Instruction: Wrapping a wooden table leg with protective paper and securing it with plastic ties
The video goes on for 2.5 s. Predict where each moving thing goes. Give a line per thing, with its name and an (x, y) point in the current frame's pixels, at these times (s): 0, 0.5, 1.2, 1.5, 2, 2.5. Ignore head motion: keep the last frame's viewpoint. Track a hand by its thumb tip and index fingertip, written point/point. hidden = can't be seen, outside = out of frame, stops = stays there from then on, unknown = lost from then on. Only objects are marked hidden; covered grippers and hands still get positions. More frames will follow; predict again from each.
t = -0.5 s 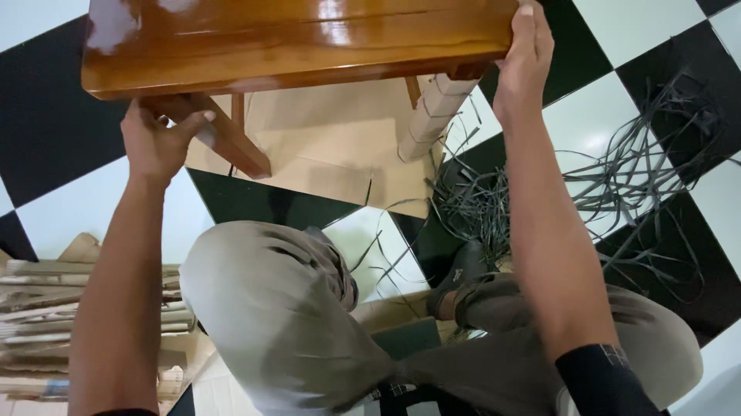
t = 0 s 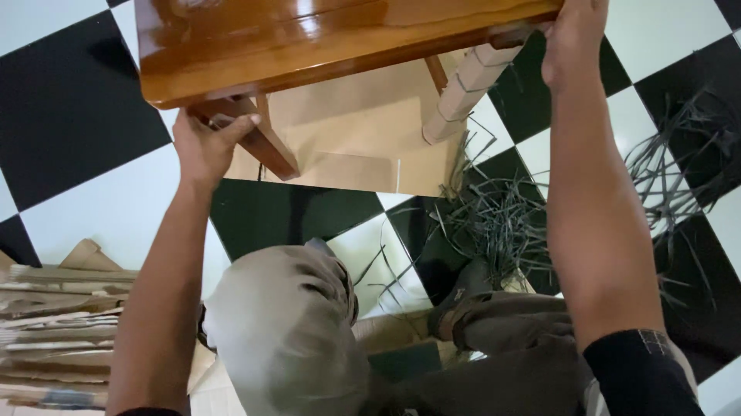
glossy wooden table: (342, 40) (391, 48) (248, 42) (242, 51) (311, 47) (350, 50)
flat cardboard sheet: (347, 127) (383, 126) (339, 108) stops
left hand: (254, 123)/(217, 99) (340, 131)/(297, 108) (249, 137)/(194, 112) (245, 148)/(205, 133) (275, 142)/(226, 108) (270, 147)/(259, 120)
right hand: outside outside (449, 149)/(477, 112) (417, 199)/(425, 168) (434, 196)/(437, 175) (416, 54)/(483, 18)

